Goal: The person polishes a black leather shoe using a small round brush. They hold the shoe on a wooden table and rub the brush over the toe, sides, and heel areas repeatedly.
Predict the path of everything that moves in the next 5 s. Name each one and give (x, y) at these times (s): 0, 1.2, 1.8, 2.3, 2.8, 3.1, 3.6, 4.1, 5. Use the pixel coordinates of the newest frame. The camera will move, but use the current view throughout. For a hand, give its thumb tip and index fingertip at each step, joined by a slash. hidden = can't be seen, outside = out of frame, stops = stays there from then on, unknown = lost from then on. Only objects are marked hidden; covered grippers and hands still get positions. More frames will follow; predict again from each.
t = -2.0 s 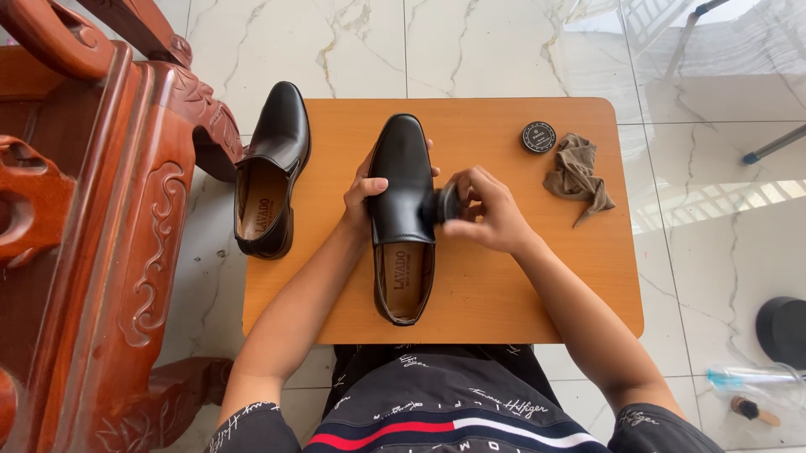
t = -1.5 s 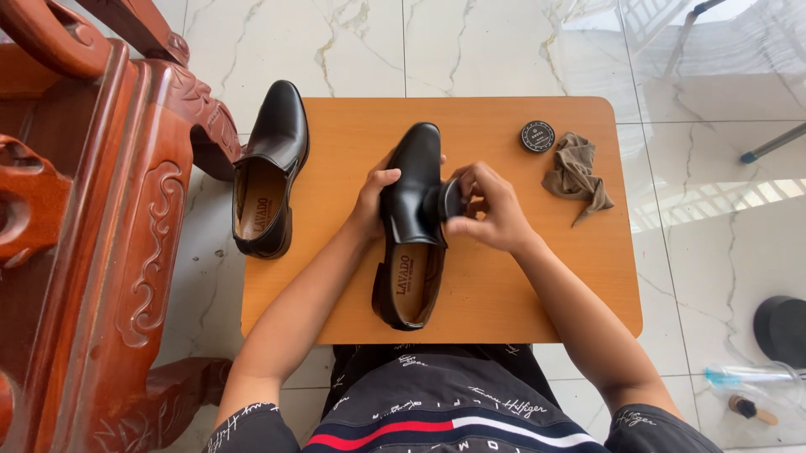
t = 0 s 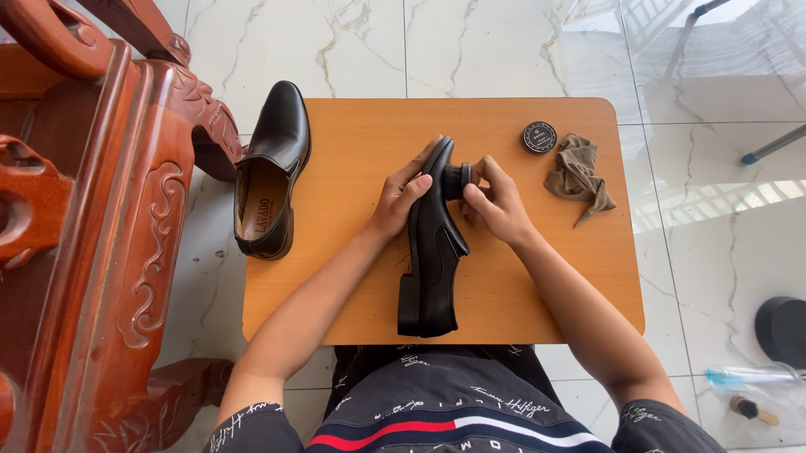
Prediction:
black leather shoe: (431, 239) (419, 225) (411, 247) (404, 252) (410, 238) (401, 226) (401, 229) (394, 230) (395, 235)
small black shoe brush: (458, 181) (450, 211) (466, 194) (460, 207) (462, 199) (450, 208) (444, 222) (440, 237) (443, 215)
left hand: (428, 178)/(438, 139) (410, 164)/(420, 127) (448, 182)/(445, 152) (442, 181)/(452, 162) (436, 164)/(430, 146) (420, 153)/(405, 135) (420, 156)/(411, 141) (420, 161)/(415, 139) (427, 179)/(419, 147)
right hand: (468, 193)/(471, 188) (469, 222)/(477, 210) (453, 228)/(488, 188) (453, 237)/(487, 194) (451, 232)/(483, 197) (439, 246)/(470, 205) (439, 252)/(467, 210) (437, 266)/(462, 220) (432, 248)/(463, 205)

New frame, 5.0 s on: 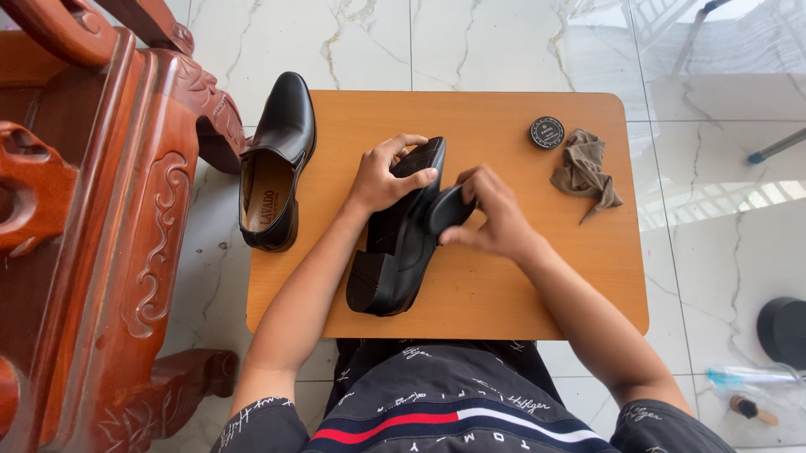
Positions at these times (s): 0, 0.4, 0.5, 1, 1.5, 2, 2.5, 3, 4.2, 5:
small black shoe brush: (448, 210) (437, 239) (446, 221) (434, 229) (428, 233) (420, 265) (432, 222) (418, 284) (431, 226) (427, 233)
left hand: (432, 174)/(425, 142) (433, 175)/(426, 143) (434, 176)/(426, 144) (431, 173)/(424, 143) (430, 170)/(421, 142) (427, 165)/(415, 138) (418, 155)/(406, 131) (420, 155)/(406, 131) stops
right hand: (437, 243)/(468, 201) (434, 276)/(458, 226) (440, 255)/(466, 208) (433, 265)/(452, 212) (422, 273)/(416, 218) (424, 304)/(409, 242) (421, 273)/(422, 211) (419, 314)/(405, 256) (422, 260)/(425, 206) (427, 250)/(439, 204)

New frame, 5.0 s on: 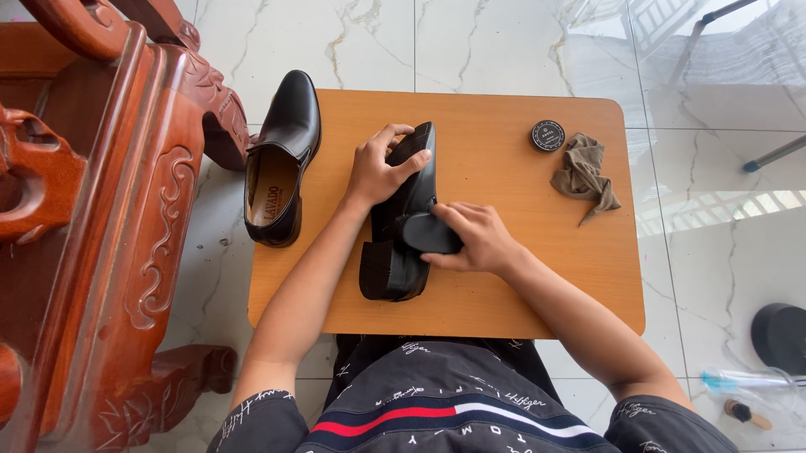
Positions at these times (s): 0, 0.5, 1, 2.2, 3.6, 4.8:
black leather shoe: (401, 215) (402, 221) (401, 222) (397, 225) (403, 235) (409, 239)
small black shoe brush: (427, 233) (444, 202) (439, 207) (430, 225) (461, 169) (467, 164)
left hand: (426, 155)/(409, 134) (423, 151)/(415, 139) (422, 152)/(417, 139) (420, 153)/(419, 140) (432, 170)/(437, 147) (425, 206)/(452, 147)
right hand: (428, 249)/(439, 204) (431, 233)/(445, 184) (434, 234)/(442, 179) (431, 246)/(433, 193) (460, 193)/(463, 149) (463, 186)/(484, 135)

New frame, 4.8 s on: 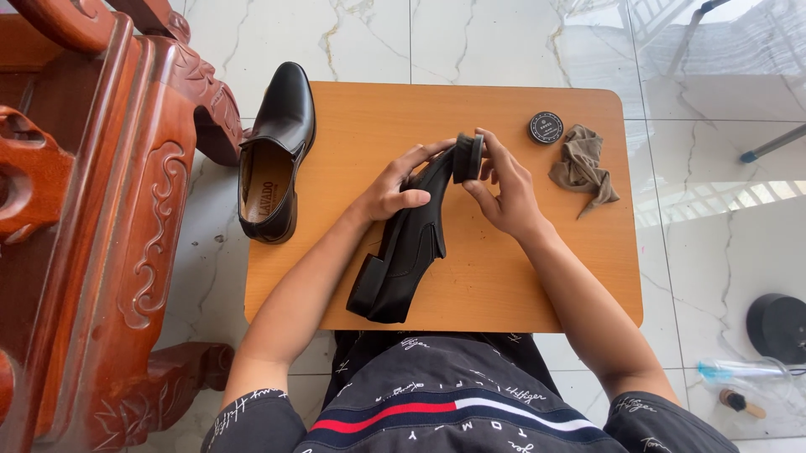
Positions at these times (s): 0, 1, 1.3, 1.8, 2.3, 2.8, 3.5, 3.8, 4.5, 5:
small black shoe brush: (467, 159) (466, 160) (468, 157) (462, 162) (465, 162) (460, 163) (460, 161) (462, 161) (456, 170) (458, 159)
left hand: (425, 202)/(452, 142) (406, 191)/(452, 136) (408, 182)/(451, 142) (405, 179)/(451, 147) (414, 185)/(450, 136) (417, 186)/(447, 133) (421, 188)/(445, 132) (422, 187)/(444, 132) (419, 188)/(442, 132) (417, 183)/(444, 130)
right hand: (463, 181)/(485, 129) (459, 185)/(479, 135) (461, 183)/(483, 130) (455, 187)/(477, 134) (452, 188)/(479, 133) (450, 188)/(473, 133) (453, 185)/(474, 132) (452, 186)/(474, 132) (449, 192)/(469, 137) (451, 184)/(474, 128)

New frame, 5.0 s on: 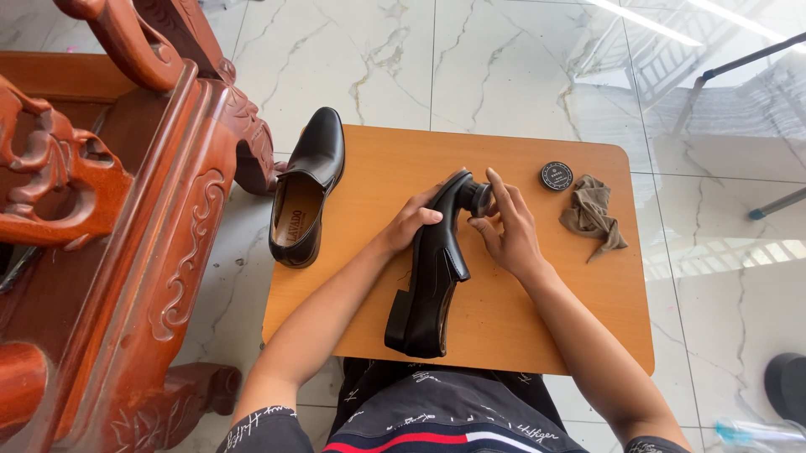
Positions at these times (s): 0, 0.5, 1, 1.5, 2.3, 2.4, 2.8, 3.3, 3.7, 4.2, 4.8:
black leather shoe: (431, 267) (434, 270) (430, 266) (430, 266) (433, 256) (435, 255) (440, 259) (443, 259) (434, 248) (440, 248) (444, 256)
left hand: (436, 218)/(463, 171) (445, 225)/(464, 175) (435, 217)/(460, 169) (432, 219)/(461, 168) (435, 204)/(457, 183) (436, 203)/(456, 181) (444, 206)/(458, 174) (444, 208)/(458, 175) (428, 194)/(460, 174) (436, 193)/(453, 165) (454, 194)/(453, 166)

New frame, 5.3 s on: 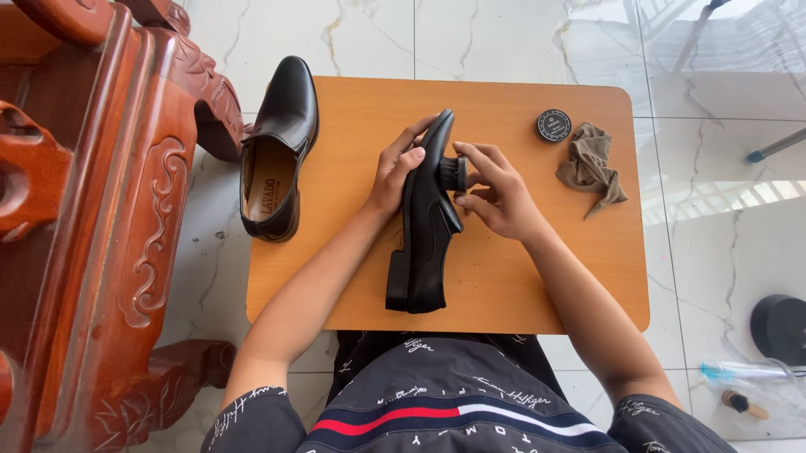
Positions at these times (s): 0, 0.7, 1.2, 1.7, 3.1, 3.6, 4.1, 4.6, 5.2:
black leather shoe: (424, 214) (412, 209) (417, 220) (421, 221) (427, 200) (413, 204) (412, 201) (413, 206) (427, 214)
small black shoe brush: (453, 174) (459, 175) (465, 169) (464, 163) (460, 153) (473, 139) (472, 132) (459, 165) (481, 165)
left hand: (423, 153)/(438, 119) (390, 142)/(437, 116) (404, 148)/(446, 129) (411, 150)/(450, 132) (433, 132)/(452, 107) (428, 135)/(454, 117) (428, 131)/(454, 113) (433, 136)/(456, 117) (453, 135)/(465, 123)
right hand: (458, 199)/(458, 144) (455, 199)/(459, 140) (459, 196)/(469, 138) (461, 190)/(474, 133) (459, 170)/(480, 120) (461, 166)/(482, 135) (463, 157)/(491, 107) (453, 185)/(469, 127) (486, 179)/(476, 138)

